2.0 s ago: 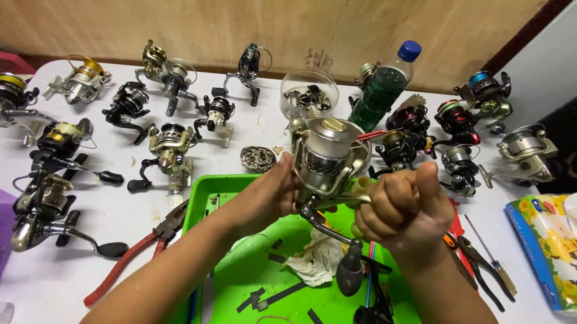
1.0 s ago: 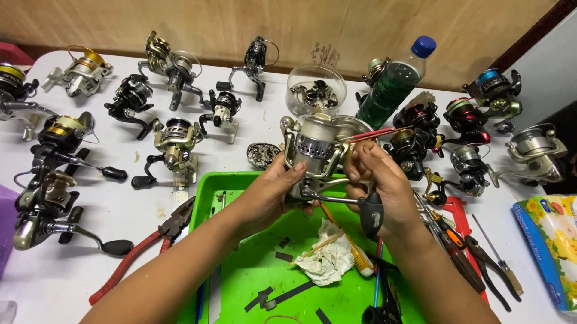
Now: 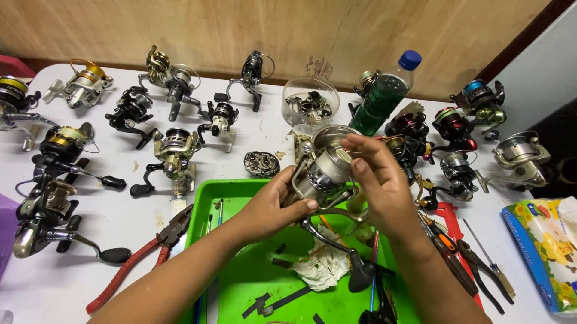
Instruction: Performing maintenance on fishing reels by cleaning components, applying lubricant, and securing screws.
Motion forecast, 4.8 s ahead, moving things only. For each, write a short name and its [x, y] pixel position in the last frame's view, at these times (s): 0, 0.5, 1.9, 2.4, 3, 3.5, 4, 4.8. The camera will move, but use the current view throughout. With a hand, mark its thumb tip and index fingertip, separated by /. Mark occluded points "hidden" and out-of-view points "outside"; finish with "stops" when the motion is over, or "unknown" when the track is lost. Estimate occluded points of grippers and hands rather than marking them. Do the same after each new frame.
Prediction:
large silver spinning reel with black handle knob: [320, 180] [318, 178] [316, 190] [313, 190] [312, 189] [313, 193] [307, 191] [306, 190]
left hand: [315, 203]/[315, 179] [314, 198]/[314, 178] [308, 205]/[312, 184] [302, 203]/[310, 189] [304, 204]/[310, 182] [304, 207]/[311, 187] [311, 207]/[312, 183] [317, 211]/[307, 178]
right hand: [357, 162]/[347, 138] [359, 160]/[343, 144] [351, 172]/[341, 163] [353, 170]/[341, 162] [346, 173]/[343, 168] [351, 180]/[339, 174] [342, 179]/[339, 168] [341, 177]/[335, 165]

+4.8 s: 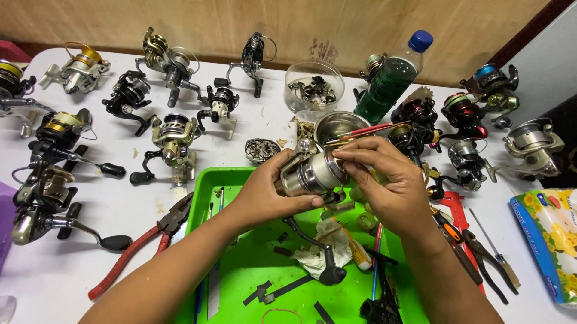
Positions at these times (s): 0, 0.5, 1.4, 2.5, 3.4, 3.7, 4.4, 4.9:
large silver spinning reel with black handle knob: [307, 178] [306, 178] [307, 177] [302, 185] [302, 186] [299, 189] [302, 189] [306, 187]
left hand: [319, 199]/[309, 165] [316, 200]/[306, 165] [300, 178]/[299, 175] [310, 211]/[311, 176] [282, 168]/[300, 181] [289, 210]/[302, 174] [285, 166]/[295, 182] [289, 177]/[303, 172]
right hand: [345, 164]/[338, 152] [346, 163]/[337, 150] [346, 164]/[337, 152] [346, 182]/[341, 165] [346, 170]/[344, 160] [349, 185]/[339, 167] [344, 170]/[344, 163] [348, 174]/[341, 163]

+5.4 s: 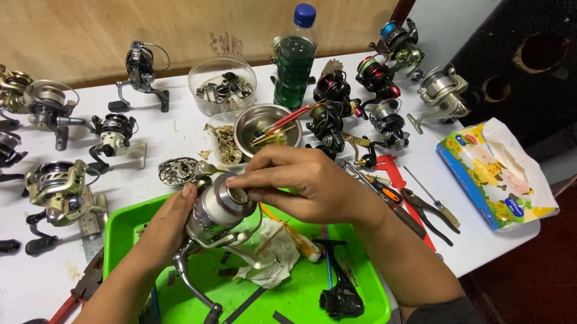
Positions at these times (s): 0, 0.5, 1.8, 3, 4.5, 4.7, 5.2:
large silver spinning reel with black handle knob: [209, 214] [211, 207] [213, 213] [111, 144] [132, 93] [139, 94] [149, 102]
left hand: [190, 185]/[209, 208] [211, 207]/[218, 187] [208, 228]/[232, 190] [69, 146]/[104, 147] [146, 91]/[122, 104] [155, 100]/[131, 109] [157, 104]/[136, 110]
right hand: [251, 196]/[232, 181] [242, 182]/[259, 188] [251, 204]/[235, 183] [172, 169]/[155, 129] [194, 104]/[187, 97] stops

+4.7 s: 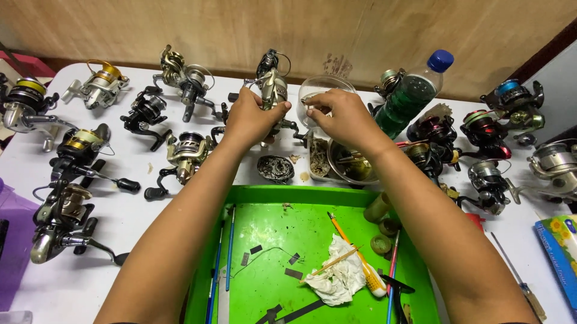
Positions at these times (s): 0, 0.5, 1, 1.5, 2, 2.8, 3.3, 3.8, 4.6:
black and magenta spinning reel with pink handle knob: [433, 130] [433, 130] [433, 130] [433, 130] [435, 129] [468, 121] [495, 110] [537, 107] [325, 181]
left hand: [285, 103]/[260, 105] [277, 105]/[257, 106] [273, 120]/[249, 103] [322, 262]/[326, 241] [324, 272]/[332, 256] [318, 271]/[327, 256] [317, 268]/[325, 253] [319, 243]/[326, 214] [328, 220]/[312, 147]
right hand: [310, 111]/[306, 102] [312, 114]/[307, 104] [333, 115]/[327, 103] [541, 113]/[549, 82] [432, 131]/[453, 124] [456, 119]/[482, 103] [499, 93]/[525, 81] outside/[566, 73] [352, 174]/[325, 157]

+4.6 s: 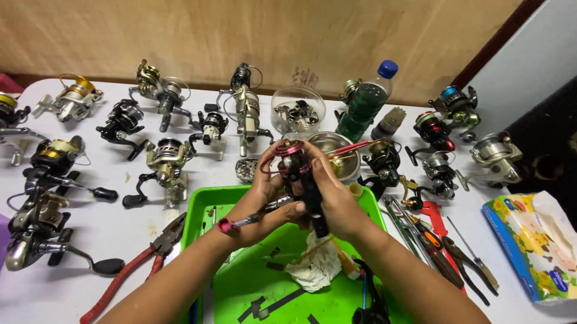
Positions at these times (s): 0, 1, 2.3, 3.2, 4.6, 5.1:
black and magenta spinning reel with pink handle knob: [298, 176] [292, 180] [273, 182] [271, 172] stops
left hand: [301, 204]/[284, 143] [302, 206]/[287, 146] [269, 162]/[290, 176] [248, 163]/[287, 180] [255, 160]/[291, 177] [252, 161]/[287, 175]
right hand: [320, 164]/[296, 152] [315, 185]/[315, 160] [312, 180]/[310, 160] [279, 194]/[279, 189] [279, 199]/[283, 189] [280, 199]/[278, 194]

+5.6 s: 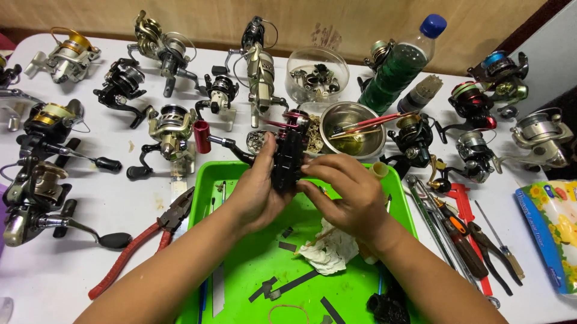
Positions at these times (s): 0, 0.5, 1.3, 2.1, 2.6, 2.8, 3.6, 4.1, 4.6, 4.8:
black and magenta spinning reel with pink handle knob: [289, 148] [291, 151] [287, 146] [286, 146] [292, 153] [289, 153] [298, 158] stops
left hand: [266, 133]/[304, 152] [268, 133]/[314, 155] [268, 133]/[304, 154] [270, 135]/[304, 152] [274, 140]/[308, 155] [272, 138]/[307, 153] [282, 142]/[319, 157] [280, 138]/[320, 163] [290, 133]/[310, 149] [293, 131]/[310, 148]
right hand: [301, 180]/[302, 174] [297, 192]/[295, 180] [297, 186]/[293, 178] [299, 194]/[296, 183] [300, 195]/[298, 183] [301, 196]/[297, 178] [311, 176]/[310, 190] [308, 184]/[314, 184] [313, 176]/[311, 181] [309, 183]/[310, 177]

